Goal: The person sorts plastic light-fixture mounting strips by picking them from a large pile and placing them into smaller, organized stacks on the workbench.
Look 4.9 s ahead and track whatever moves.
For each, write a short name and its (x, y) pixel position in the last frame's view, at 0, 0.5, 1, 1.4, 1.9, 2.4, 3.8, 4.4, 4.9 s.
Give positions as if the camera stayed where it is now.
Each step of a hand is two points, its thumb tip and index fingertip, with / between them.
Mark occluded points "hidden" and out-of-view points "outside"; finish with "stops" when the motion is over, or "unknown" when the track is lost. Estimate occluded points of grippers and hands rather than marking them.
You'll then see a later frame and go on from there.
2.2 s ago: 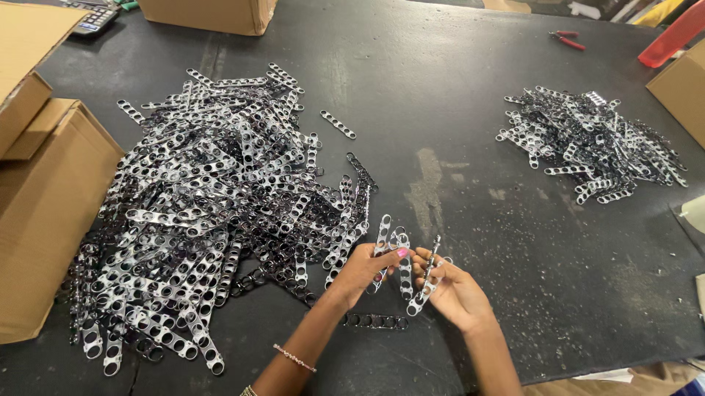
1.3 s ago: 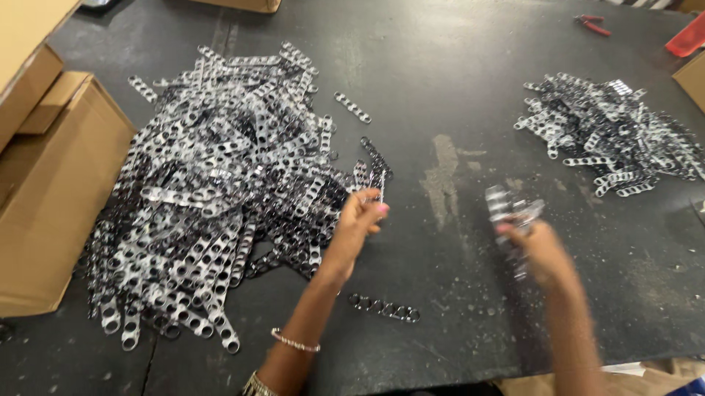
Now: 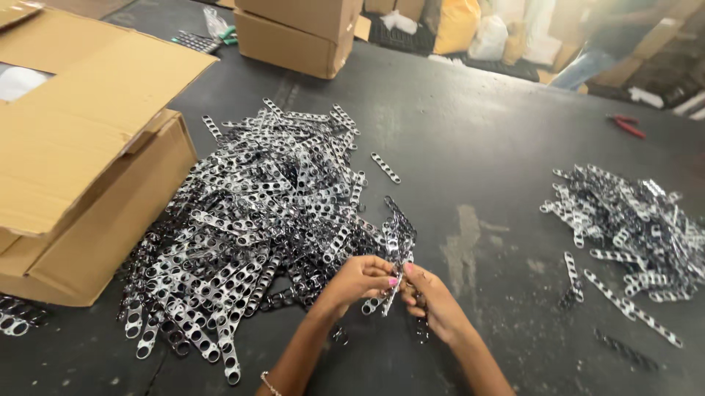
bunch of silver and black strips: (394, 288) (434, 355) (441, 343) (458, 297) (468, 290) (450, 290) (496, 267) (616, 302) (605, 301)
bunch of silver and black strips: hidden hidden hidden hidden hidden hidden hidden (389, 236) (417, 275)
left hand: (392, 281)/(391, 273) (389, 269)/(389, 267) (378, 268)/(378, 266) (391, 281)/(366, 276) (381, 275)/(370, 288) (416, 296)/(386, 287) (497, 274)/(486, 274) (421, 229)/(396, 204) (416, 264)/(406, 243)
right hand: (410, 266)/(405, 282) (425, 265)/(416, 276) (414, 359)/(421, 343) (447, 274)/(444, 280) (462, 255)/(461, 268) (431, 266)/(439, 277) (497, 252)/(490, 257) (574, 255)/(608, 256) (439, 262)/(444, 246)

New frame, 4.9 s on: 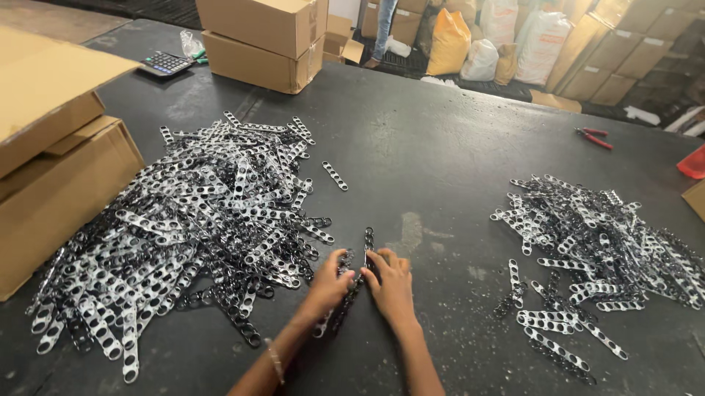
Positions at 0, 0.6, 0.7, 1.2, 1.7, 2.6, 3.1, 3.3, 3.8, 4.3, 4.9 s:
bunch of silver and black strips: (348, 284) (330, 264) (330, 265) (364, 276) (361, 274) (366, 263) (430, 259) (528, 281) hidden hidden hidden
silver mounting strip: (335, 176) (335, 176) (335, 176) (335, 176) (335, 176) (335, 176) (335, 176) (335, 176) (335, 176) (316, 194) (346, 221)
left hand: (352, 273)/(345, 252) (332, 247)/(336, 239) (331, 245)/(335, 237) (320, 235)/(323, 223) (320, 238)/(323, 224) (351, 254)/(355, 243) (338, 250)/(347, 242) (337, 250)/(350, 248) (306, 242)/(309, 237) (274, 225)/(278, 222) (312, 240)/(317, 238)
right hand: (367, 271)/(374, 254) (367, 272)/(360, 269) (359, 274)/(349, 276) (362, 269)/(358, 277) (340, 286)/(367, 287) (356, 271)/(361, 277) (432, 259)/(425, 265) (512, 276)/(537, 287) (330, 203)/(351, 182) (300, 214)/(313, 199) (329, 294)/(346, 291)

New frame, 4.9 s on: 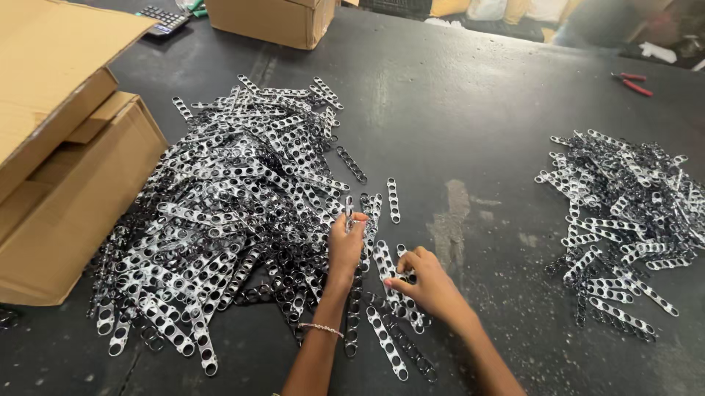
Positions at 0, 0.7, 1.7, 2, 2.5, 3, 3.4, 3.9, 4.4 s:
bunch of silver and black strips: (394, 280) (406, 238) (371, 233) (368, 232) (368, 232) (378, 239) (420, 264) (461, 251) hidden
silver mounting strip: hidden hidden (402, 258) (399, 256) (439, 246) (438, 244) (444, 248) stops
left hand: (361, 224)/(365, 220) (411, 236)/(417, 242) (368, 214)/(378, 226) (366, 213)/(375, 225) (362, 211)/(371, 222) (381, 224)/(388, 236) (419, 250)/(428, 249) (396, 231)/(385, 217) (365, 219)/(356, 210)
right hand: (389, 280)/(405, 275) (420, 252)/(415, 254) (413, 299)/(422, 283) (412, 294)/(416, 280) (417, 277)/(436, 278) (423, 266)/(422, 267) (439, 241)/(416, 247) (453, 252)/(455, 246) (467, 239)/(475, 239)

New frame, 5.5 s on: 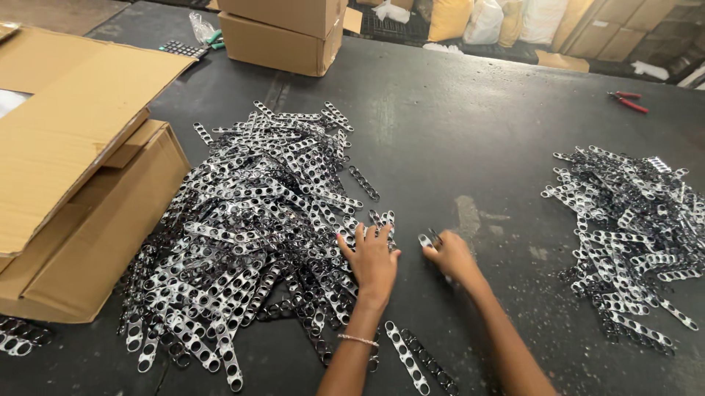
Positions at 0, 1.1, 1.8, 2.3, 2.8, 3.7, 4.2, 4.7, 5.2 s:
bunch of silver and black strips: hidden (454, 278) (453, 277) (453, 277) (426, 281) (458, 272) (592, 273) hidden hidden
silver mounting strip: (407, 358) (407, 358) (407, 358) (407, 358) (407, 358) (407, 358) (407, 358) (407, 358) (404, 329)
black mounting strip: (430, 362) (430, 362) (430, 362) (430, 362) (430, 362) (430, 362) (430, 362) (430, 362) (418, 331)
left hand: (397, 252)/(388, 223) (399, 266)/(375, 247) (390, 272)/(379, 252) (396, 249)/(385, 231) (408, 253)/(419, 262) (440, 274)/(436, 265) (441, 264)/(427, 247) (365, 228)/(357, 218) (355, 231)/(347, 222)
right hand: (426, 248)/(441, 249) (457, 254)/(446, 257) (460, 252)/(447, 253) (458, 252)/(445, 253) (425, 265)/(415, 266) (443, 266)/(439, 269) (648, 273)/(617, 264) (515, 258)/(515, 263) (416, 338)/(418, 321)

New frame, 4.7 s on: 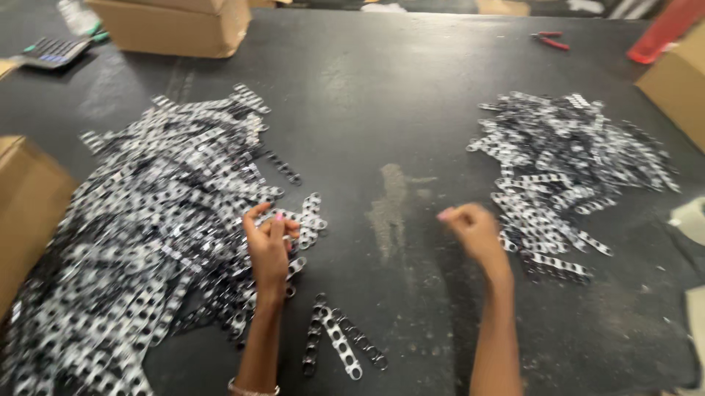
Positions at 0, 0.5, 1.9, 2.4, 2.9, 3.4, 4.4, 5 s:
silver mounting strip: (342, 343) (338, 310) hidden hidden hidden hidden hidden hidden
black mounting strip: (360, 339) (355, 310) hidden hidden hidden hidden hidden hidden
black mounting strip: (314, 335) (314, 335) (354, 273) hidden hidden hidden hidden hidden
bunch of silver and black strips: hidden hidden (362, 269) (375, 255) (383, 252) (375, 252) (439, 230) hidden
left hand: (279, 215)/(273, 205) (270, 219)/(263, 210) (330, 234)/(333, 243) (262, 210)/(275, 226) (330, 226)/(322, 214) (322, 215)/(342, 222) (282, 218)/(300, 212) (400, 317)/(406, 325)
right hand: (447, 218)/(451, 222) (353, 316)/(355, 299) (344, 262)/(360, 271) (375, 230)/(362, 233) (380, 229)/(368, 230) (396, 214)/(363, 225) (428, 220)/(422, 211) (439, 173)/(463, 154)

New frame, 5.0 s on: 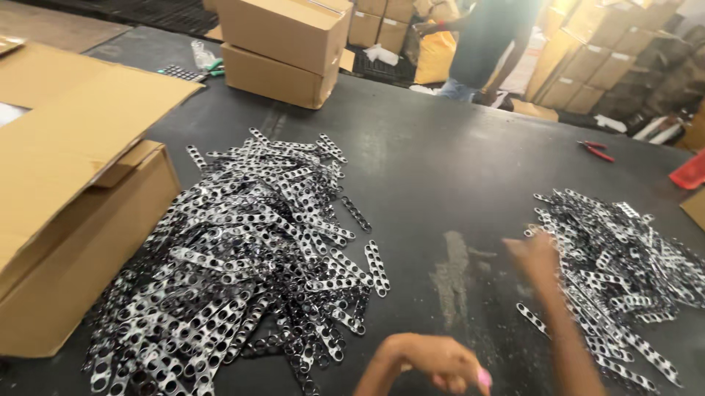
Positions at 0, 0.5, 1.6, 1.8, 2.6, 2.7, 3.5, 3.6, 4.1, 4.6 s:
bunch of silver and black strips: hidden (366, 290) (442, 283) (431, 298) (446, 300) (448, 300) (435, 282) (423, 286) (575, 270) hidden
silver mounting strip: hidden hidden (398, 265) (395, 262) (402, 289) (405, 290) hidden hidden hidden hidden
silver mounting strip: hidden hidden (449, 292) (449, 292) (449, 292) (449, 292) (449, 292) (434, 282) hidden hidden
left hand: (476, 372)/(477, 383) (446, 332)/(458, 337) (391, 268)/(393, 266) (383, 267)/(386, 265) (400, 271)/(405, 270) (402, 272)/(407, 273) (375, 253)/(378, 248) (368, 254)/(371, 250) (333, 243)/(336, 238) (315, 248)/(318, 243)
right hand: (503, 240)/(526, 226) (366, 303)/(366, 283) (434, 286)/(434, 282) (416, 309)/(432, 308) (448, 286)/(439, 288) (450, 281)/(439, 289) (418, 297)/(430, 293) (413, 303)/(422, 298) (555, 282)/(587, 279) (347, 305)/(363, 273)

